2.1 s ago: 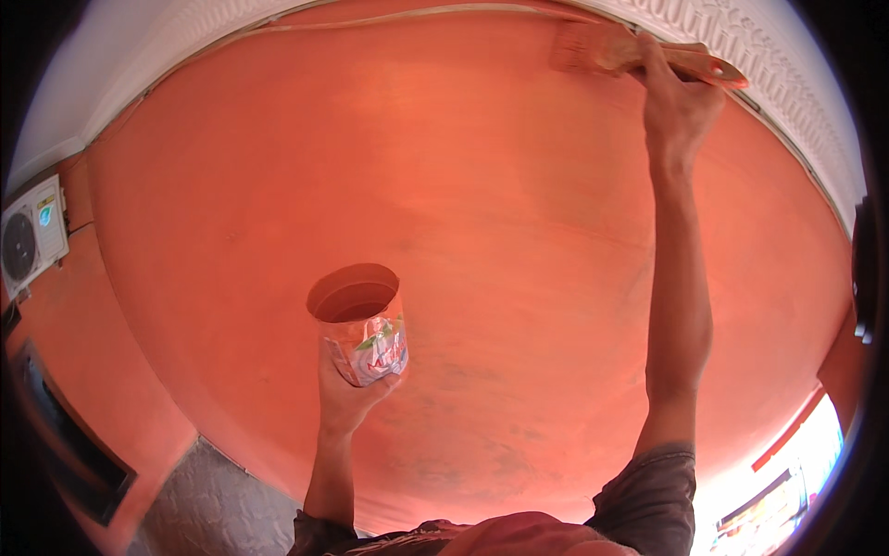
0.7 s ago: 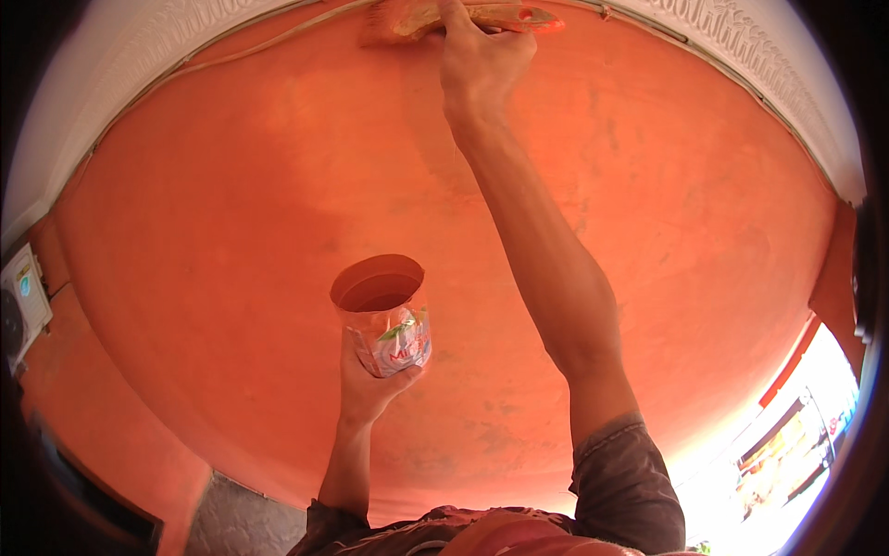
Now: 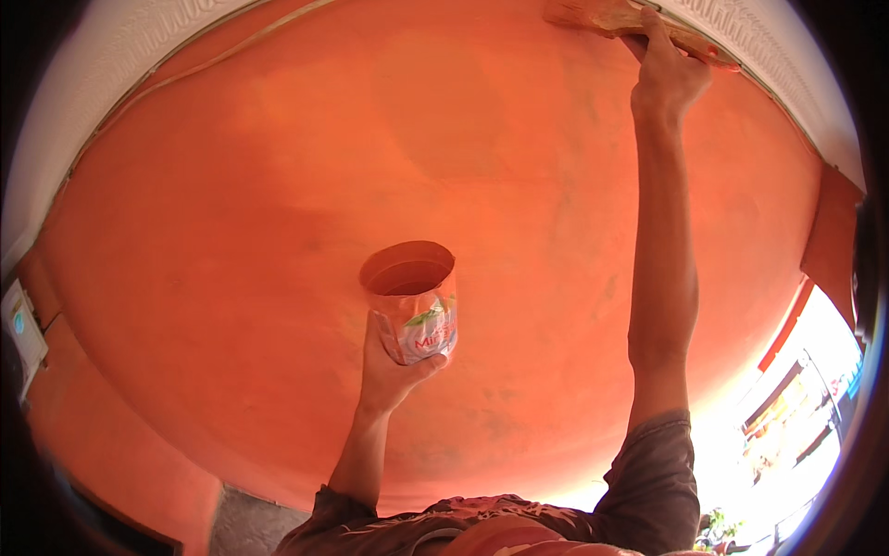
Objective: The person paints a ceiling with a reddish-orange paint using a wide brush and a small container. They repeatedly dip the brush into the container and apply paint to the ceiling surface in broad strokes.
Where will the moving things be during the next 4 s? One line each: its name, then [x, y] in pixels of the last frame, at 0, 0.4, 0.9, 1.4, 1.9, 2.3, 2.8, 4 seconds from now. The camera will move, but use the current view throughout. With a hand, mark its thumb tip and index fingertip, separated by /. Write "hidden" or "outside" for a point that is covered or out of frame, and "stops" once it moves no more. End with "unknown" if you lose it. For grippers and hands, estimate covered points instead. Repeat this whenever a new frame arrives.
wide wooden paint brush: [636, 22] [742, 70] outside [735, 68] outside [721, 71] [673, 26] outside
left hand: [442, 356]/[409, 299] [438, 358]/[404, 307] [436, 351]/[414, 300] [448, 355]/[427, 304] [436, 349]/[406, 296] [441, 350]/[417, 295] [438, 355]/[413, 304] [449, 369]/[411, 295]
right hand: [656, 9]/[655, 19] [739, 55]/[749, 59] outside [752, 41]/[755, 51] outside [733, 45]/[742, 52] [655, 12]/[653, 4] outside

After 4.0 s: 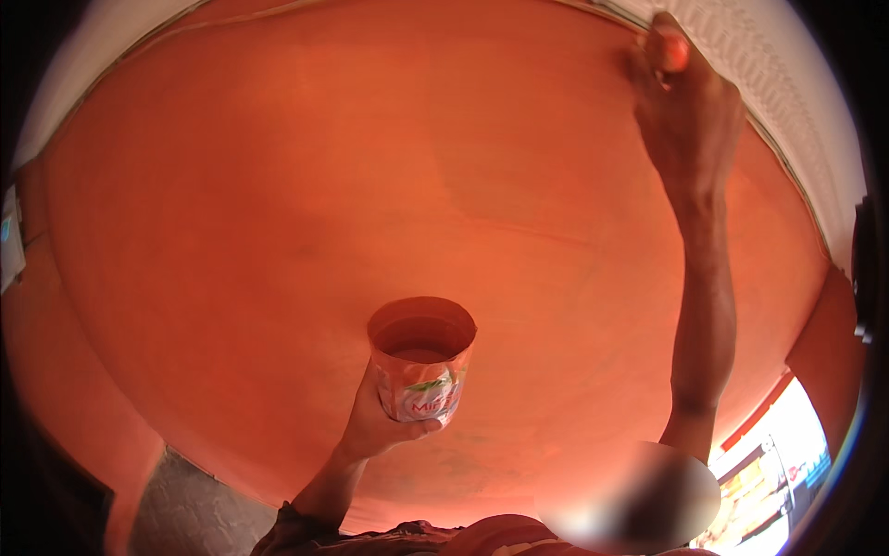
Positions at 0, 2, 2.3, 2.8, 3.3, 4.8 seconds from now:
wide wooden paint brush: [664, 53] [439, 82] [362, 95] [318, 47] [513, 35] [747, 202]
cut plastic bottle paint container: [421, 360] [332, 357] [339, 357] [301, 380] [284, 374] [306, 361]
left hand: [439, 425]/[410, 341] [367, 406]/[326, 361] [374, 405]/[331, 359] [339, 427]/[296, 377] [320, 429]/[279, 376] [314, 418]/[317, 368]
right hand: [631, 48]/[657, 66] [404, 50]/[419, 65] [339, 77]/[359, 89] [299, 17]/[314, 39] outside/[486, 19] [785, 175]/[789, 192]

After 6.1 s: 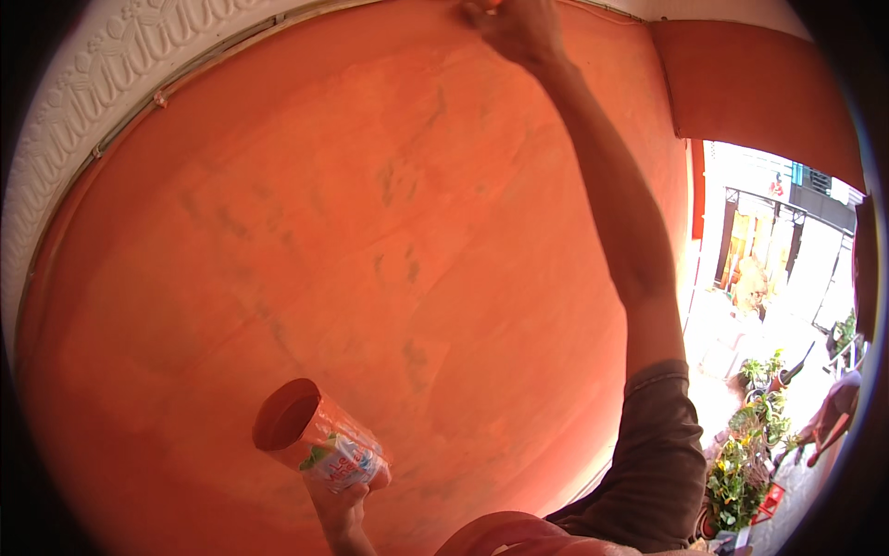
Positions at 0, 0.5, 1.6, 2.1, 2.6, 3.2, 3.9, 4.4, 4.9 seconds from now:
wide wooden paint brush: [482, 8] [495, 10] [91, 253] [64, 319] [59, 323] [54, 327] outside [229, 60] [53, 274]
cut plastic bottle paint container: [320, 435] [320, 435] [368, 491] [359, 489] [390, 456] [365, 494] [342, 491] [363, 477] [360, 479]
left hand: [361, 485]/[321, 439] [363, 496]/[310, 440] [418, 538]/[357, 495] [421, 507]/[345, 487] [438, 490]/[369, 465] [425, 505]/[356, 491] [406, 519]/[350, 486] [423, 504]/[354, 475] [428, 493]/[359, 483]
right hand: outside outside [82, 280]/[75, 278] [59, 283]/[68, 270] unknown

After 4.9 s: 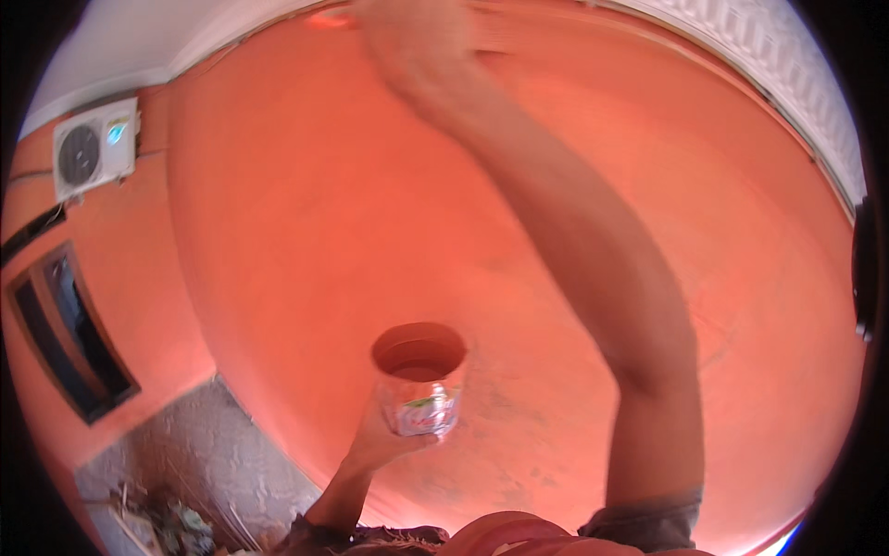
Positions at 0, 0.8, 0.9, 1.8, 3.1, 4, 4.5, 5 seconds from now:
wide wooden paint brush: [396, 22] [783, 112] [834, 193] [769, 274] [842, 275] [560, 315] [467, 334] [458, 388]
cut plastic bottle paint container: [420, 378] [379, 369] [387, 373] [369, 362] [388, 388] [396, 406] [382, 425] [391, 471]
left hand: [438, 439]/[412, 378] [383, 431]/[379, 363] [383, 432]/[384, 372] [360, 400]/[368, 351] [411, 461]/[402, 383] [414, 482]/[389, 405] [414, 494]/[361, 404] [430, 540]/[368, 455]
right hand: [374, 11]/[392, 28] [805, 88]/[808, 108] [846, 174]/[847, 185] [762, 240]/[770, 270] unknown

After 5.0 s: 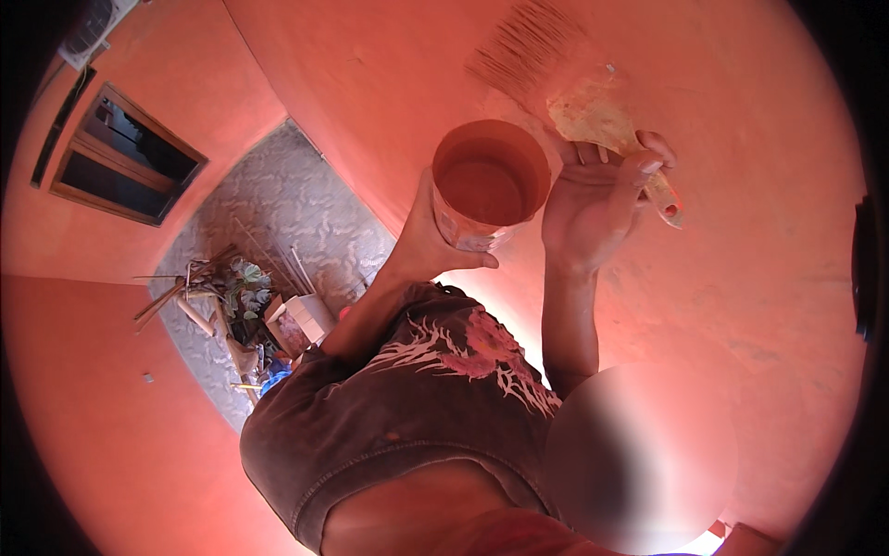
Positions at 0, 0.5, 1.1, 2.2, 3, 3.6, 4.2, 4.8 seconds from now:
wide wooden paint brush: [586, 114] [571, 127] [553, 119] [528, 118] [511, 177] [468, 161] [463, 126] [474, 96]
cut plastic bottle paint container: [486, 185] [479, 211] [463, 210] [435, 206] [453, 222] [451, 214] [457, 197] [478, 186]
left hand: [497, 268]/[468, 165] [481, 285]/[462, 194] [471, 287]/[442, 187] [369, 212]/[430, 181] [374, 194]/[429, 175] [378, 188]/[425, 166] [402, 177]/[435, 158] [417, 167]/[451, 156]
right hand: [656, 160]/[642, 134] [632, 169]/[608, 139] [629, 162]/[593, 120] [614, 144]/[581, 114] [485, 192]/[496, 178] [446, 179]/[461, 169] [453, 147]/[471, 134] [474, 118]/[496, 112]

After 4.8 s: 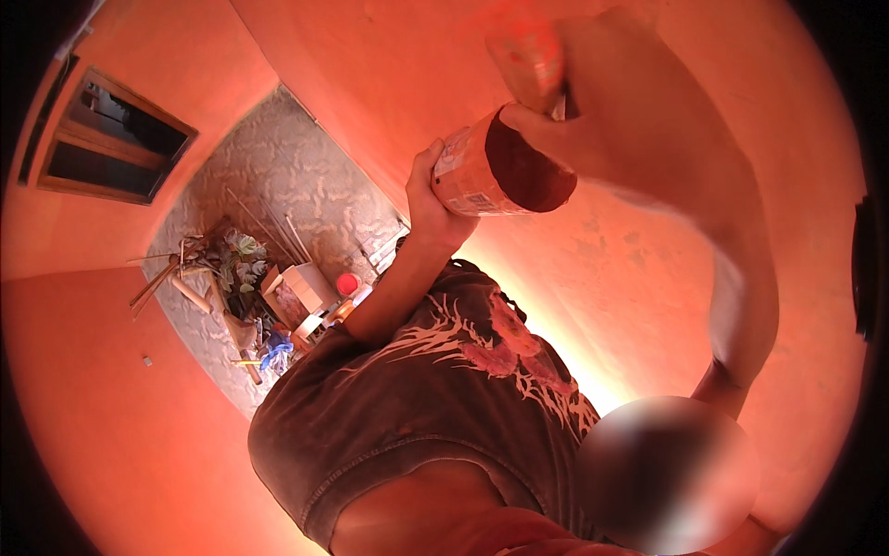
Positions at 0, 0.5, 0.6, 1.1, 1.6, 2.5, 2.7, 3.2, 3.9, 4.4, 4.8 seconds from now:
wide wooden paint brush: [531, 76] [576, 140] [590, 143] [622, 119] [580, 93] [691, 93] [729, 62] hidden hidden hidden hidden
cut plastic bottle paint container: [500, 164] [492, 161] [498, 165] [509, 163] [503, 152] [497, 142] [501, 105] [483, 56] [486, 48] [529, 67] [465, 61]
left hand: [432, 141]/[471, 129] [431, 141]/[467, 131] [433, 139]/[468, 129] [446, 134]/[482, 127] [440, 130]/[479, 123] [438, 126]/[481, 117] [440, 94]/[484, 84] [426, 59]/[470, 48] [431, 42]/[491, 41] [475, 50]/[532, 59] [419, 64]/[471, 54]
right hand: [528, 103]/[557, 99] [571, 176]/[561, 155] [579, 169]/[576, 148] [600, 163]/[615, 149] [562, 112]/[607, 113] [707, 76]/[720, 97] [777, 57]/[771, 61] unknown

